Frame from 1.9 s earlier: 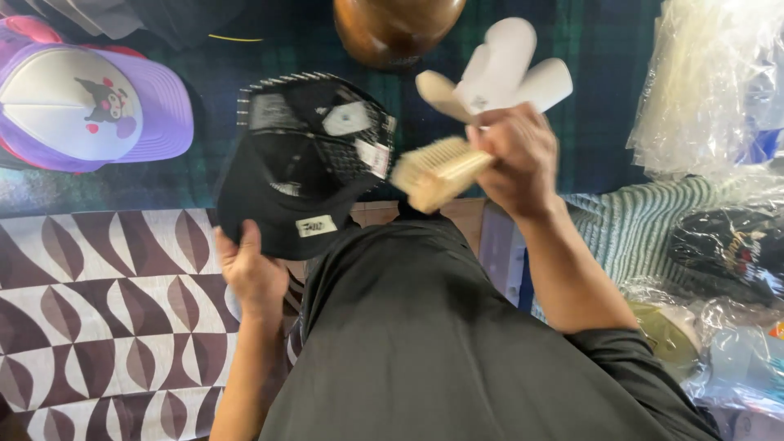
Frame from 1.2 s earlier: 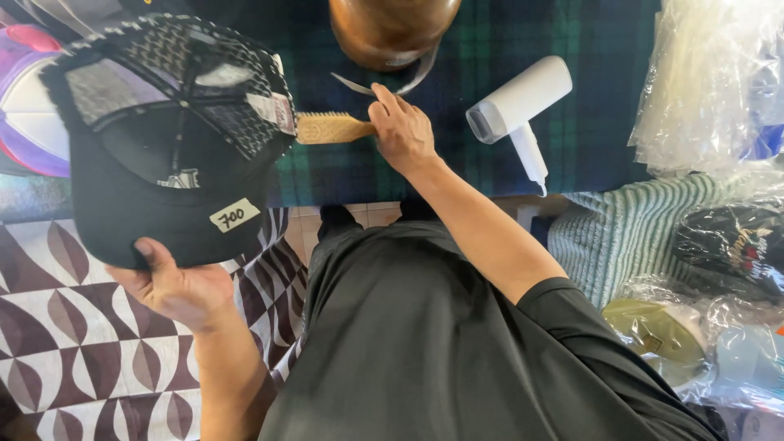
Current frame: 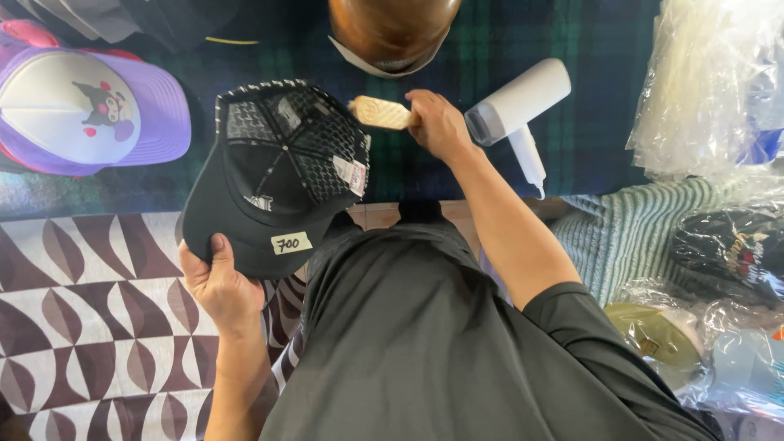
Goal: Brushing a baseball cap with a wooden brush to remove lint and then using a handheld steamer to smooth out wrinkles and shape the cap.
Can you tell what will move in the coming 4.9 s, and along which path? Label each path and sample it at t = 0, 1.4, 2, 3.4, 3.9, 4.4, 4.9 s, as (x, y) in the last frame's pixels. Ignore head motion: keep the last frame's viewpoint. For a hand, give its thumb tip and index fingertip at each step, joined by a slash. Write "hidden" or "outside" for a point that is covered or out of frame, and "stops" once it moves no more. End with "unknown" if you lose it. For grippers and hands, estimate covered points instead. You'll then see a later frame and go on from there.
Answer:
black mesh baseball cap: (279, 174) (371, 144) (371, 144) (377, 169) (342, 169) (376, 167) (372, 143)
wooden brush: (388, 115) (381, 196) (391, 180) (392, 169) (469, 152) (478, 73) (462, 80)
left hand: (209, 235)/(203, 226) (308, 189)/(313, 172) (308, 200)/(306, 186) (335, 190)/(335, 173) (290, 152)/(285, 137) (332, 84)/(313, 112) (333, 82)/(335, 97)
right hand: (404, 122)/(415, 117) (415, 218)/(408, 202) (419, 211)/(414, 193) (416, 201)/(408, 183) (476, 203)/(488, 184) (429, 125)/(463, 115) (491, 134)/(477, 110)

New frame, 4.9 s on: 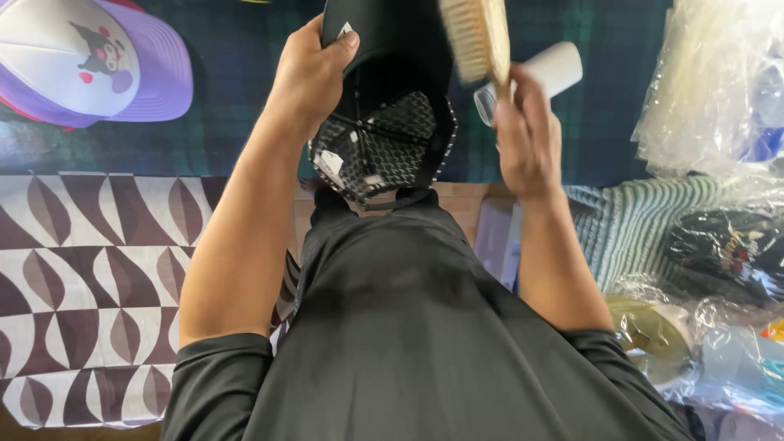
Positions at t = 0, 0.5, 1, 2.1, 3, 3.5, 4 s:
black mesh baseball cap: (385, 104) (393, 112) (388, 96) (381, 82) (375, 70) stops
wooden brush: (483, 43) (375, 162) (384, 202) (399, 139) (431, 135) (399, 144) (418, 136)
left hand: (350, 35)/(351, 51) (366, 42)/(361, 61) (360, 45)/(367, 63) (331, 88)/(331, 72) (326, 58)/(332, 50) (325, 95)/(319, 80) (328, 102)/(314, 82)
right hand: (508, 101)/(495, 76) (423, 179)/(406, 157) (423, 216)/(409, 191) (426, 177)/(424, 153) (461, 174)/(460, 144) (437, 189)/(425, 173) (440, 175)/(438, 161)

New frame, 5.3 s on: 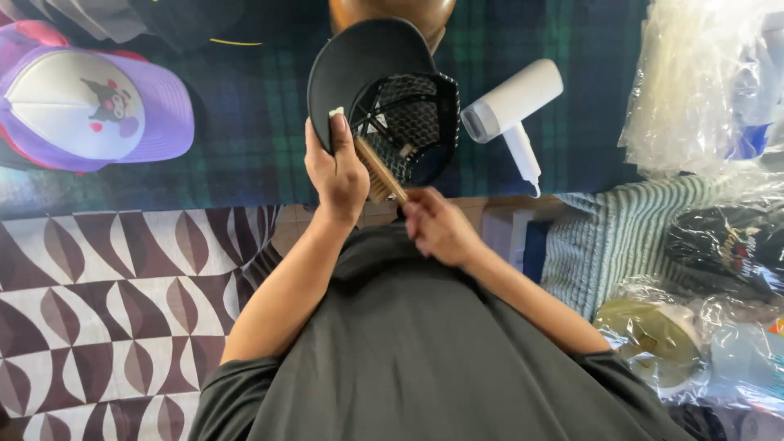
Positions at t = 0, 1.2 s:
wooden brush: (382, 172) (380, 191)
left hand: (339, 117)/(340, 112) (323, 74)/(333, 83)

